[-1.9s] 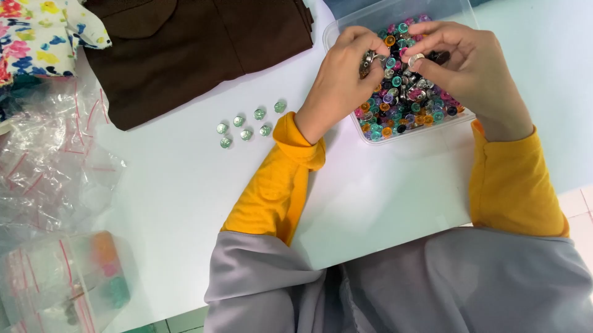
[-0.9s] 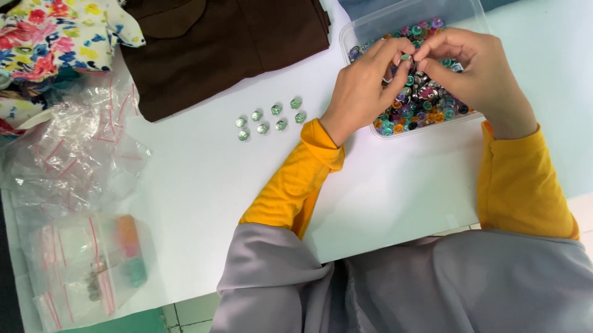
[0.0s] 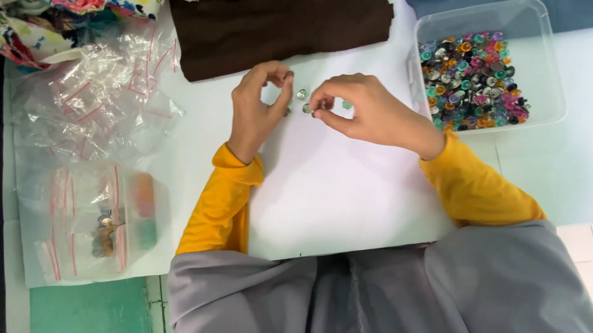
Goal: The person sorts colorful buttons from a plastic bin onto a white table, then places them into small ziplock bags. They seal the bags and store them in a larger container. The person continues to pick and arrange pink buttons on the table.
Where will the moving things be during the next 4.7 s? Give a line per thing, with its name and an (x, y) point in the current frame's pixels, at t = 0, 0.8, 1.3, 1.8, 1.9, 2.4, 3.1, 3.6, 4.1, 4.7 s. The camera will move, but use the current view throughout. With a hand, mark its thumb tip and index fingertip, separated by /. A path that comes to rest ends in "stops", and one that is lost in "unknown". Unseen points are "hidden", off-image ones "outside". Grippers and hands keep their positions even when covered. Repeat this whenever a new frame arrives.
small clear ziplock bag with red strip: hidden hidden hidden hidden hidden hidden hidden hidden (177, 92) (284, 108)
small clear ziplock bag with red strip: hidden hidden hidden hidden hidden (154, 116) (154, 116) (167, 115) (139, 149) (156, 140)
shiny silver button: (289, 75) (251, 115) stops
shiny silver button: (314, 114) (257, 106) (254, 103) stops
left hand: (289, 78)/(286, 72) (254, 113)/(255, 105) (253, 113)/(252, 112) (250, 117)/(251, 113) (251, 118)/(251, 113) (256, 119)/(250, 110) (253, 123)/(243, 108) (175, 134)/(180, 131) (190, 108)/(187, 109) (256, 133)/(257, 135)
right hand: (318, 112)/(316, 110) (260, 95)/(258, 102) (255, 93)/(256, 101) (256, 103)/(255, 103) (257, 103)/(255, 104) (282, 69)/(277, 62) (279, 82)/(273, 77) (206, 148)/(187, 133) (210, 116)/(192, 98) (297, 104)/(296, 97)

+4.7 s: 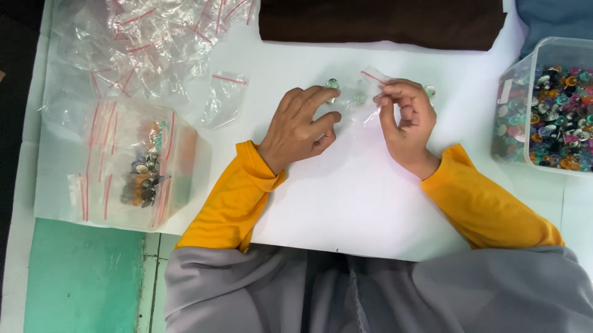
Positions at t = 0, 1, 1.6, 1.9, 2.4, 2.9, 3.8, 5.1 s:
small clear ziplock bag with red strip: (369, 97) (325, 102) (328, 113) (332, 117) (333, 121) (299, 82) (310, 134) (282, 88)
shiny silver button: (332, 84) (332, 84) (332, 84) (332, 84) (332, 84) (330, 84) (335, 118) hidden
left hand: (330, 117)/(333, 119) (346, 115)/(321, 76) (347, 123)/(335, 82) (347, 125)/(343, 94) (346, 130)/(343, 98) (314, 91)/(297, 54) (324, 129)/(332, 139) (275, 81)/(287, 46)
right hand: (385, 97)/(388, 89) (344, 145)/(347, 112) (349, 139)/(345, 109) (344, 141)/(339, 122) (350, 150)/(341, 131) (326, 109)/(320, 90) (341, 127)/(332, 111) (353, 107)/(342, 104)

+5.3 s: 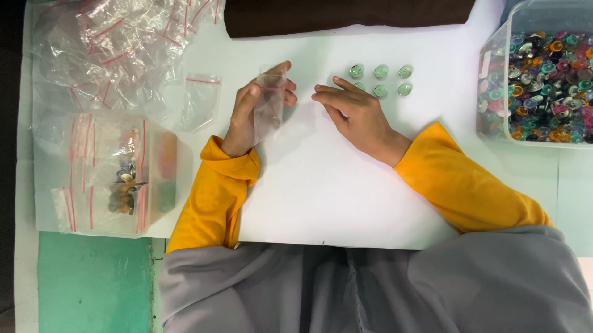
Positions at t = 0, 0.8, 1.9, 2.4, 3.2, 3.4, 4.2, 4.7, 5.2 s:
small clear ziplock bag with red strip: (269, 106) (299, 132) (323, 57) (350, 99) (315, 75) (332, 79) (359, 100) (343, 80) (377, 110)
left hand: (256, 87)/(287, 83) (304, 121)/(324, 129) (335, 64)/(329, 25) (371, 116)/(364, 64) (340, 76)/(302, 38) (352, 84)/(325, 45) (379, 112)/(372, 69) (362, 85)/(343, 48) (388, 119)/(391, 85)
right hand: (325, 100)/(316, 95) (324, 120)/(318, 117) (355, 97)/(349, 99) (366, 100)/(378, 89) (381, 96)/(368, 79) (381, 90)/(371, 84) (397, 104)/(383, 89) (406, 93)/(393, 86) (392, 109)/(390, 93)

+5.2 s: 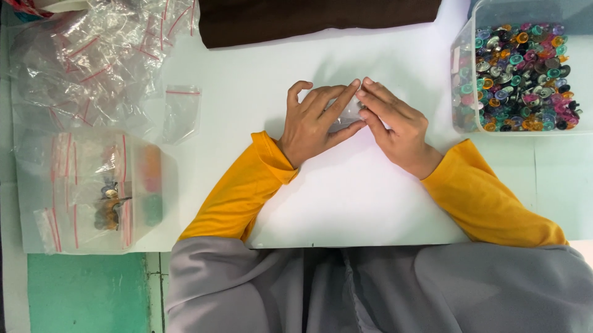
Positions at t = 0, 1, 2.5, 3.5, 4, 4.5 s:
small clear ziplock bag with red strip: (348, 111) (363, 100) (348, 89) (364, 89) (363, 97) (356, 101)
left hand: (362, 119)/(358, 85) (348, 105)/(352, 99) (357, 119)/(349, 98) (358, 117)/(356, 101) (359, 119)/(353, 107) (348, 106)/(345, 109)

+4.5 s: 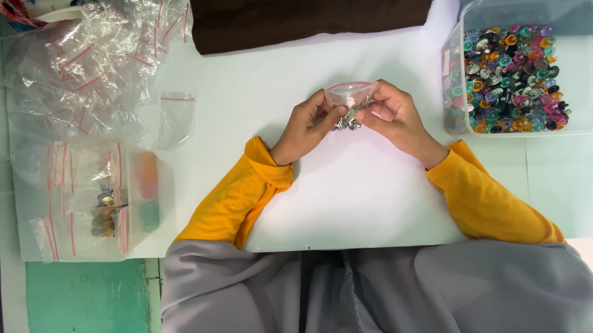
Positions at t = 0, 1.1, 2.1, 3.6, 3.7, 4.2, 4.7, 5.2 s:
small clear ziplock bag with red strip: (349, 105) (358, 81) (355, 100) (350, 125) (352, 124) (351, 123) (349, 130) (349, 132)
left hand: (342, 109)/(339, 112) (348, 113)/(346, 104) (351, 129)/(350, 93) (334, 101)/(333, 105) (335, 101)/(334, 107) (339, 105)/(339, 100) (344, 107)/(343, 105) (345, 113)/(343, 112)
right hand: (354, 115)/(356, 98) (365, 97)/(362, 91) (359, 111)/(357, 106) (367, 96)/(369, 104) (368, 95)/(370, 103) (367, 100)/(369, 104) (353, 115)/(357, 107) (350, 115)/(352, 106)

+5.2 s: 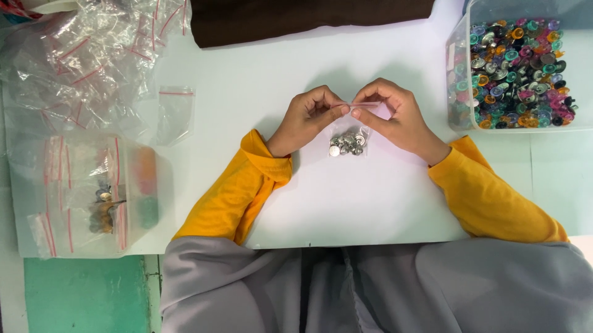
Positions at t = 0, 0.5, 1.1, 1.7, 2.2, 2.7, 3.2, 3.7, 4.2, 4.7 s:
small clear ziplock bag with red strip: (350, 130) (349, 131) (342, 119) (284, 144) (51, 189) (27, 181) (51, 170) (147, 172) (181, 164) (236, 143)
clear container of bagged buttons: (95, 192) (95, 192) (95, 192) (95, 192) (95, 192) (103, 191) (141, 188) (124, 217) (208, 186) (242, 160)
left hand: (347, 109)/(344, 108) (345, 109)/(343, 109) (336, 95)/(335, 102) (281, 158)/(270, 117) (44, 208)/(45, 208) (133, 208)/(86, 209) (152, 220)/(146, 200) (90, 247)/(68, 209) (148, 152)/(164, 144) (229, 141)/(207, 118)
right hand: (351, 112)/(354, 103) (350, 110)/(353, 107) (360, 99)/(363, 98) (300, 131)/(297, 131) (48, 163)/(39, 167) (26, 151)/(5, 160) (48, 144)/(29, 150) (151, 149)/(147, 153) (185, 143)/(182, 142) (250, 133)/(253, 134)

